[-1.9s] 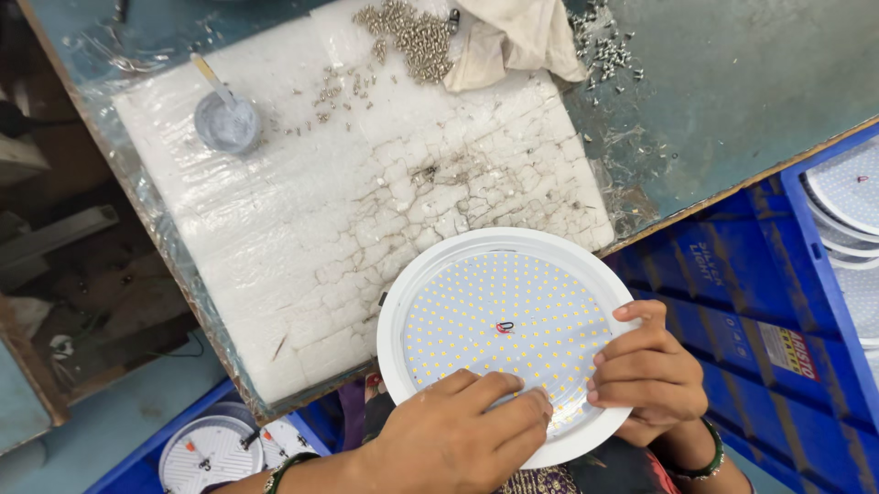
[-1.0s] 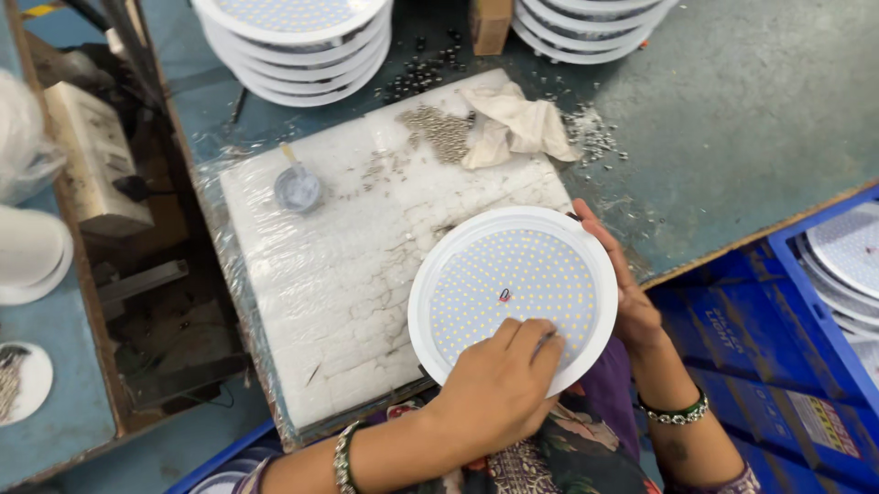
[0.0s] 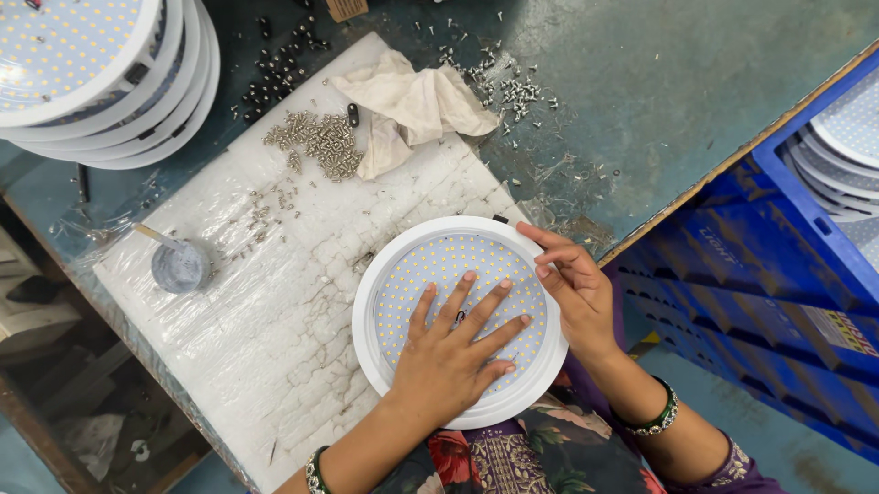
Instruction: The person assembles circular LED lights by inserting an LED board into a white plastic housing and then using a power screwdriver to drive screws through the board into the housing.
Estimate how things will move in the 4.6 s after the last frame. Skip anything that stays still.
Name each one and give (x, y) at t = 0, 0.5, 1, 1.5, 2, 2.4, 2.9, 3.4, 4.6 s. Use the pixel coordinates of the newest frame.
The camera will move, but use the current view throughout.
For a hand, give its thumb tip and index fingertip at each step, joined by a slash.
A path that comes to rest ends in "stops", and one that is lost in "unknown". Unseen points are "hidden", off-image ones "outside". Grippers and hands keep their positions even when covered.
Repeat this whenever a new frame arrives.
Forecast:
left hand: (513, 371)/(527, 321) (514, 364)/(527, 316) (516, 364)/(526, 315) (517, 360)/(527, 313) (516, 364)/(527, 316) (513, 376)/(528, 330) (511, 375)/(524, 328) (523, 396)/(523, 322) (524, 377)/(518, 310)
right hand: (540, 269)/(537, 262) (541, 269)/(541, 265) (540, 271)/(542, 268) (541, 270)/(542, 267) (567, 289)/(548, 264) (577, 301)/(546, 278) (571, 326)/(535, 282) (570, 342)/(528, 280) (561, 326)/(527, 282)

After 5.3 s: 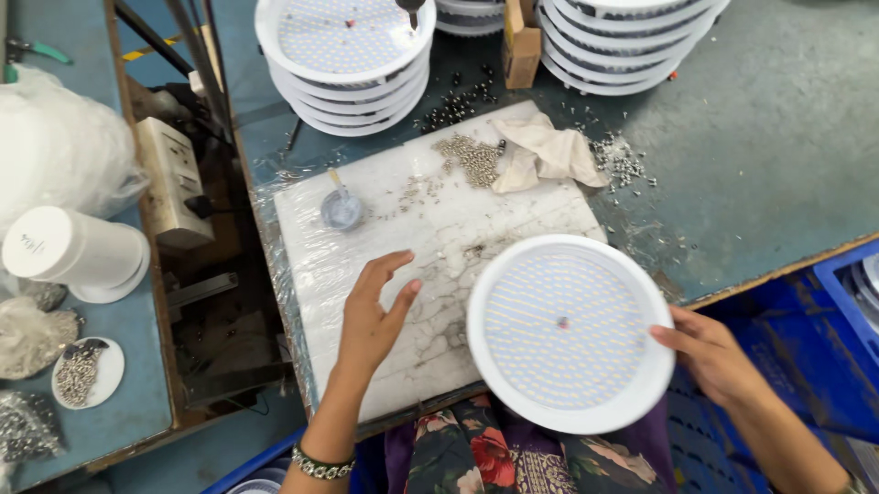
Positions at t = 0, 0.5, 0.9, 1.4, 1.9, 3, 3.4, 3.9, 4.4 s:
round white light housing with LED board: (570, 332) (630, 291) (544, 297) (535, 291) (541, 298) (511, 292) (504, 288) (505, 282) (503, 271)
left hand: (420, 286)/(411, 257) (419, 273)/(415, 257) (430, 267)/(426, 261) (461, 226)/(469, 215) (409, 231)/(411, 221) (476, 316)/(454, 255) (447, 266)/(430, 233) (452, 265)/(432, 232) (464, 284)/(432, 236)
right hand: (655, 330)/(641, 313) (717, 325)/(709, 306) (623, 301)/(612, 285) (630, 302)/(622, 288) (624, 300)/(618, 287) (603, 292)/(612, 259) (542, 301)/(552, 250) (539, 301)/(548, 253) (546, 305)/(567, 244)

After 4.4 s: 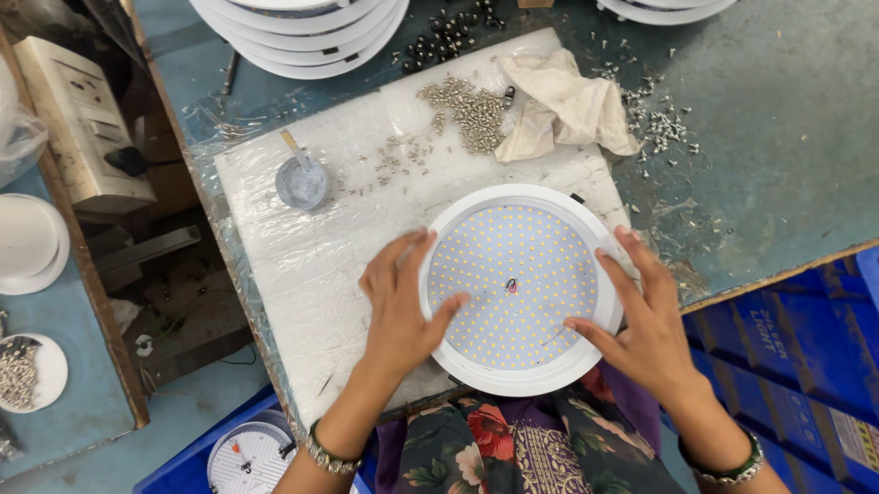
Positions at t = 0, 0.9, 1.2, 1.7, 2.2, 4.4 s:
left hand: (470, 297)/(432, 238) (495, 340)/(464, 270) (495, 340)/(466, 270) (498, 345)/(464, 274) (497, 348)/(463, 274) (470, 264)/(480, 256)
right hand: (566, 324)/(600, 254) (555, 335)/(568, 251) (554, 334)/(569, 249) (553, 337)/(563, 251) (555, 341)/(566, 250) outside

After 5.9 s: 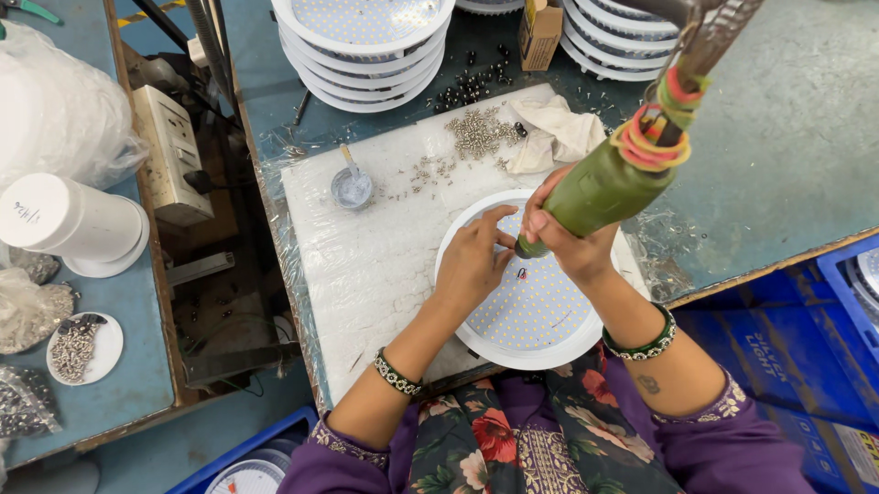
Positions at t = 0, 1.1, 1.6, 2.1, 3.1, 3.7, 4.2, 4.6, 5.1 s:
green power screwdriver: (597, 189) (569, 171) (597, 156) (648, 195) (683, 190) (662, 197) (649, 193) (650, 193) (604, 222)
small silver screw: hidden hidden hidden (492, 246) (524, 276) (521, 271) (520, 269) (518, 270) (503, 279)
left hand: (511, 254)/(512, 208) (500, 239)/(497, 203) (493, 263)/(491, 256) (486, 260)/(491, 252) (516, 275)/(522, 273) (513, 269)/(519, 263) (510, 269)/(517, 265) (509, 273)/(513, 260) (501, 286)/(496, 248)
right hand: (534, 211)/(546, 193) (514, 201)/(522, 190) (532, 196)/(541, 182) (576, 233)/(587, 208) (585, 238)/(594, 202) (571, 238)/(581, 206) (578, 224)/(584, 197) (571, 229)/(579, 203) (531, 255)/(544, 225)

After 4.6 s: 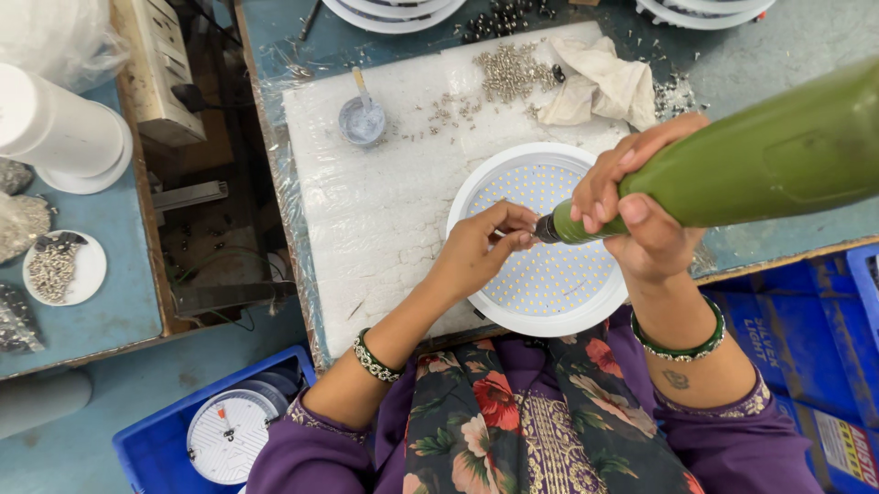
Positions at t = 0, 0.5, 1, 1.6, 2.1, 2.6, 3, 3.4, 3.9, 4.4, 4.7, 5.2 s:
green power screwdriver: (735, 165) (659, 194) (626, 191) (608, 179) (745, 140) (792, 162) (796, 170) (787, 173) (795, 177) stops
small silver screw: (533, 233) (516, 243) hidden hidden (523, 245) stops
small silver screw: hidden hidden hidden hidden (514, 204) (568, 243) stops
left hand: (524, 236)/(530, 222) (514, 249)/(515, 208) (513, 247)/(516, 208) (511, 238)/(512, 204) (507, 206)/(506, 200) (558, 240)/(552, 207) (558, 238)/(554, 205) (558, 237)/(559, 202) (558, 236)/(559, 202) (561, 237)/(563, 205) (558, 238)/(563, 204) (563, 250)/(558, 200)
right hand: (626, 199)/(636, 167) (565, 222)/(583, 188) (539, 212)/(558, 190) (528, 210)/(546, 182) (637, 177)/(651, 156) (655, 201)/(677, 172) (663, 206)/(679, 175) (653, 204)/(674, 170) (665, 207)/(681, 171) (663, 212)/(680, 176) stops

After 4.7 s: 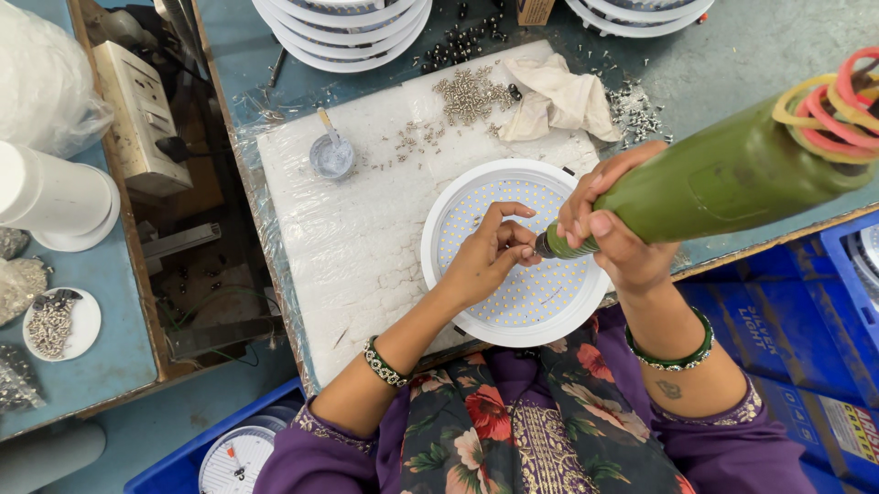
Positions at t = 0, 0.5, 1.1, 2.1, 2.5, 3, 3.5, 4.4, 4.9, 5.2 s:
green power screwdriver: (703, 178) (706, 177) (709, 183) (646, 182) (636, 182) (637, 178) (634, 177) (629, 176) (667, 178) (678, 178)
left hand: (528, 248)/(529, 215) (534, 259)/(525, 212) (534, 258)/(526, 209) (525, 239)/(531, 200) (525, 238)/(528, 203) (503, 252)/(499, 228) (501, 252)/(497, 234) (474, 243)/(473, 235) (463, 231)/(468, 224) (485, 250)/(480, 240)
right hand: (592, 217)/(609, 182) (597, 215)/(611, 184) (597, 219)/(611, 188) (566, 203)/(581, 181) (564, 197)/(579, 180) (559, 204)/(573, 186) (553, 203)/(571, 183) (557, 203)/(570, 184) (576, 213)/(591, 194) (581, 218)/(596, 194)

